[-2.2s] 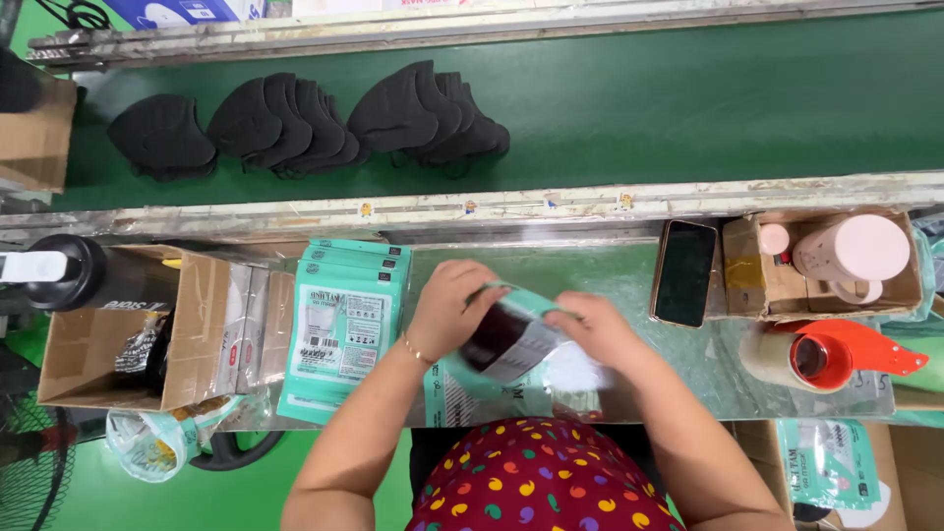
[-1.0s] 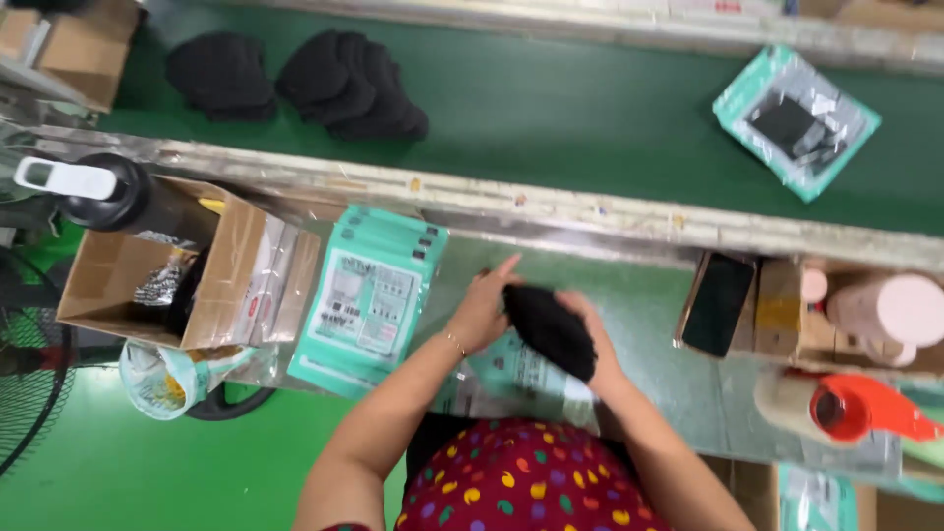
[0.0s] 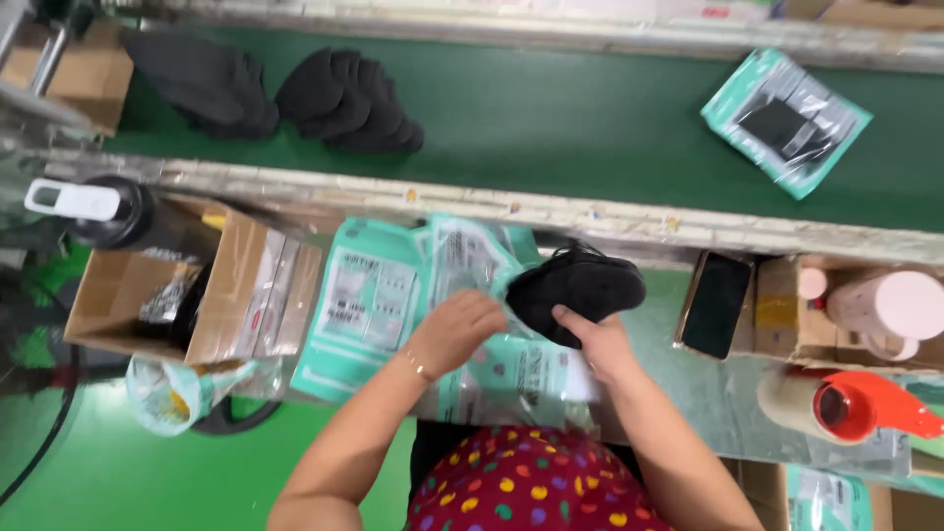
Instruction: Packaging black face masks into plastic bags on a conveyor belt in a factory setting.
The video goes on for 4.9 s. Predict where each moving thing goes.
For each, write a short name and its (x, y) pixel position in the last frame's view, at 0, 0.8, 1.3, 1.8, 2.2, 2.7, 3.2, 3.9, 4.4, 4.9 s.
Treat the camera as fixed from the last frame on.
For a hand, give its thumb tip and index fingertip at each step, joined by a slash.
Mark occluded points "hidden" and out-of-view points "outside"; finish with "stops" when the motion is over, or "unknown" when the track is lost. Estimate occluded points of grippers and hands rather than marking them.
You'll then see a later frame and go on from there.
teal plastic mask bag: (469, 288) (523, 351) (555, 363) (819, 162) (903, 126) stops
teal plastic mask bag: (499, 248) (525, 254) (525, 254) (543, 269) (412, 281) (363, 315) (368, 314) (365, 305) stops
stack of black masks: (575, 295) (577, 331) (579, 369) (862, 180) (906, 145) stops
stack of black masks: (348, 102) (348, 102) (348, 102) (348, 102) (348, 102) (348, 102) (348, 102) (465, 100) (536, 300) (535, 352)
left hand: (487, 336)/(500, 324) (527, 311)/(527, 302) (546, 322)/(540, 316) (497, 273)/(547, 244) (407, 328)/(420, 309) (408, 310)/(367, 262) (427, 302)/(404, 249) (500, 141)/(490, 94) (524, 337)/(515, 269) (498, 323)/(513, 296)
right hand: (558, 312)/(557, 295) (523, 361)/(521, 350) (551, 332)/(549, 328) (685, 275)/(669, 259) (606, 310)/(606, 301) (593, 315)/(594, 307) (592, 317)/(593, 308) (593, 317)/(596, 305) (554, 339)/(576, 282) (554, 340)/(556, 301)

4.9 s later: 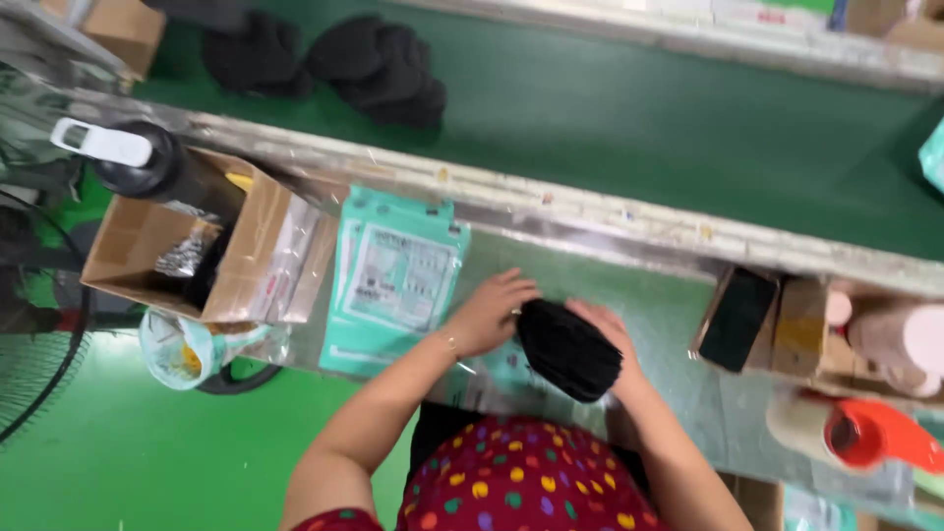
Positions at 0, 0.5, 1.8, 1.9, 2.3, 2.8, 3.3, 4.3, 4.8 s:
teal plastic mask bag: (398, 280) (415, 291) (518, 334) (529, 335) (527, 350) (665, 225) (929, 146) stops
stack of black masks: (568, 348) (581, 324) (505, 339) (520, 341) (520, 349) (677, 220) outside stops
stack of black masks: (376, 69) (376, 69) (376, 69) (376, 69) (376, 69) (376, 69) (452, 79) (615, 334) (569, 328)
left hand: (515, 319)/(533, 293) (430, 246)/(421, 241) (527, 273)/(507, 282) (547, 304)/(533, 298) (544, 317)/(540, 310) (467, 187)/(451, 154) (442, 157)/(437, 144) (545, 358)/(577, 299) (537, 341)/(537, 263)
right hand: (571, 341)/(577, 303) (583, 344)/(586, 318) (544, 356)/(541, 342) (549, 347)/(555, 329) (555, 333)/(556, 329) (674, 291)/(662, 279) (600, 317)/(616, 293) (601, 346)/(609, 320) (559, 344)/(606, 281)

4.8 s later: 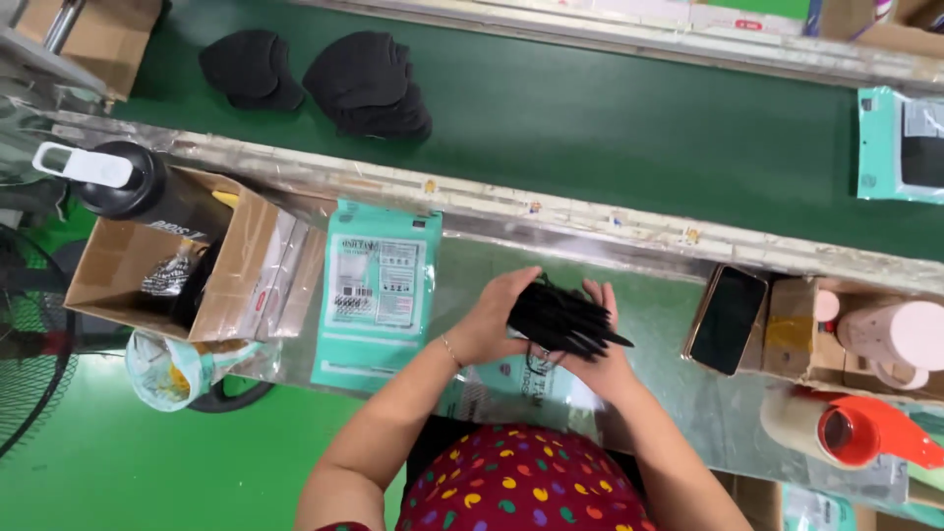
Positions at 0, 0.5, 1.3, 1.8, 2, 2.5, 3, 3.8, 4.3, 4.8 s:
teal plastic mask bag: (378, 280) (378, 280) (387, 289) (385, 297) (487, 332) (460, 315) (491, 389) (597, 467) (527, 469) (513, 439)
stack of black masks: (563, 319) (561, 312) (571, 325) (573, 321) (568, 311) (573, 316) (539, 354) (579, 461) (511, 452) (505, 423)
left hand: (533, 338)/(532, 259) (537, 321)/(527, 242) (397, 231)/(388, 206) (418, 249)/(416, 241) (497, 331)/(503, 325) (508, 332)/(518, 324) (519, 311)/(518, 310) (601, 377)/(606, 378) (540, 388)/(530, 374) (530, 370)/(514, 365)
right hand: (556, 340)/(602, 276) (556, 337)/(572, 294) (574, 347)/(581, 312) (558, 343)/(563, 331) (552, 329)/(550, 313) (554, 331)/(554, 318) (530, 368)/(530, 338) (576, 403)/(567, 388) (558, 377)/(561, 345) (551, 358)/(560, 354)

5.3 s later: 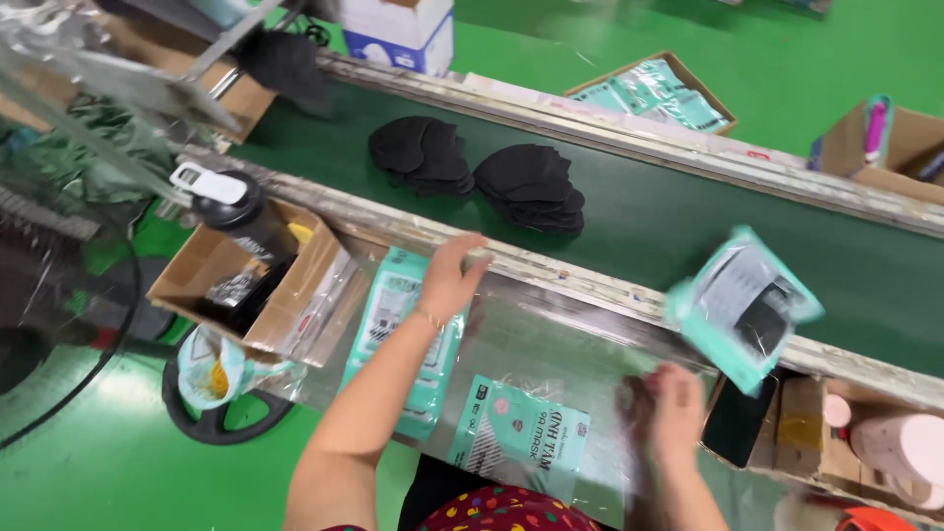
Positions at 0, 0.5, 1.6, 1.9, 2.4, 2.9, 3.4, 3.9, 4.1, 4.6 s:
teal plastic mask bag: (742, 310) (816, 244) stops
stack of black masks: (760, 319) (808, 248) stops
black mask with white lining: hidden (528, 170) (565, 352) (566, 350) (567, 353) (561, 353) (553, 440) (569, 414) (565, 414) (558, 402)
left hand: (489, 260)/(482, 243) (550, 194)/(543, 191) (478, 300)/(486, 302) (476, 302)/(483, 300) (479, 305)/(486, 304) (480, 307)/(488, 308) (545, 370)/(549, 375) (553, 393)/(546, 351) (553, 398)/(547, 349) (542, 384)/(539, 350)
right hand: (668, 376)/(660, 372) (592, 399)/(595, 392) (644, 374)/(634, 351) (643, 374)/(634, 350) (645, 374)/(635, 350) (647, 375)/(636, 352) (553, 427)/(551, 387) (569, 401)/(565, 385) (567, 404)/(564, 390) (581, 396)/(574, 381)

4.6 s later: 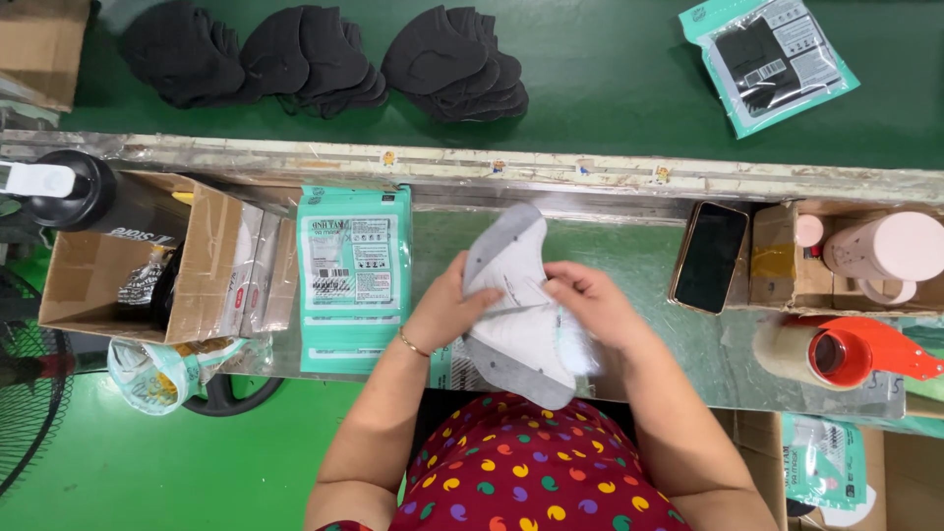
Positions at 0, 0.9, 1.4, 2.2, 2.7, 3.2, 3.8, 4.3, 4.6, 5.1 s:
stack of black masks: (454, 65) (454, 65) (454, 65) (685, 41) (597, 264) (547, 274) (542, 296) (519, 300) (563, 275) (554, 294)
black mask with white lining: (519, 307) (512, 285) (514, 282) (644, 289) hidden hidden hidden hidden hidden hidden
left hand: (497, 294)/(489, 257) (451, 257)/(421, 212) (448, 251)/(428, 209) (623, 90)/(638, 48) (536, 272)/(544, 209) (510, 281)/(510, 237) (505, 306)/(496, 252) (479, 290)/(495, 265) (379, 209)/(382, 207) (388, 220)/(380, 219)
right hand: (542, 294)/(533, 279) (543, 292)/(545, 286) (547, 289)/(545, 286) (647, 310)/(646, 297) (582, 289)/(639, 227) (568, 299)/(645, 257) (543, 316)/(537, 282) (527, 301)/(516, 272) (554, 303)/(546, 267) (575, 300)/(576, 273)

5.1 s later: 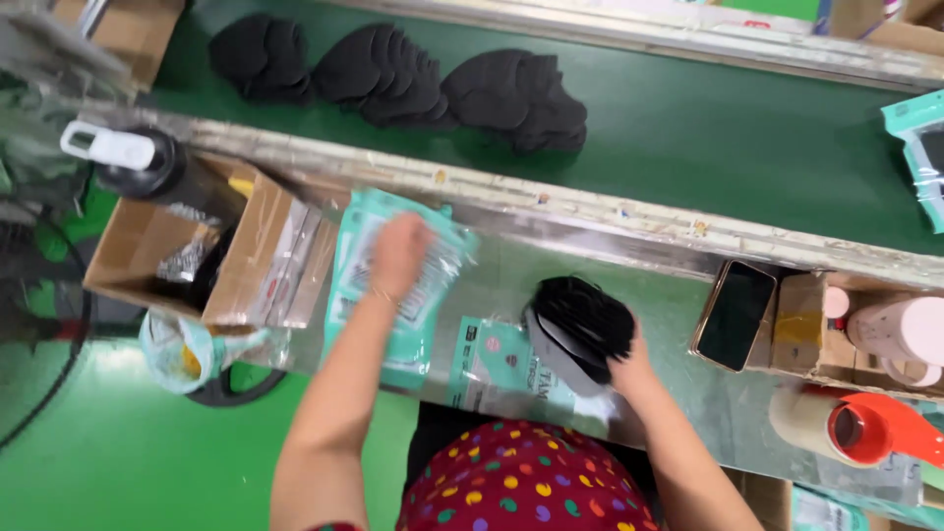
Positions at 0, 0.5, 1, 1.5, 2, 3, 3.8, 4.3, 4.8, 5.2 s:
teal plastic mask bag: (401, 268) (497, 292) (545, 356) (553, 361) (604, 279) outside stops
teal plastic mask bag: hidden (395, 275) (395, 275) (395, 275) (395, 275) (395, 275) (407, 283) (500, 298) (527, 360) (556, 356)
stack of black masks: (581, 327) (602, 310) (558, 359) (542, 363) (598, 271) outside stops
stack of black masks: (515, 99) (515, 99) (515, 99) (515, 99) (515, 99) (580, 332) (602, 315) (599, 310) (548, 334) (541, 356)
left hand: (431, 234)/(423, 232) (541, 334)/(561, 328) (586, 325)/(585, 328) (583, 325)/(580, 319) (559, 213)/(551, 189) (550, 325)/(560, 266) (440, 255)/(433, 251) (540, 344)/(557, 327) (545, 302)/(549, 306) (568, 330)/(560, 320)
right hand: (598, 336)/(602, 309) (558, 338)/(558, 323) (541, 375)/(540, 351) (577, 329)/(579, 330) (661, 304)/(653, 303) (584, 333)/(587, 298) (580, 340)/(577, 308) (563, 337)/(562, 312) (558, 365)/(545, 347) (580, 335)/(590, 300)

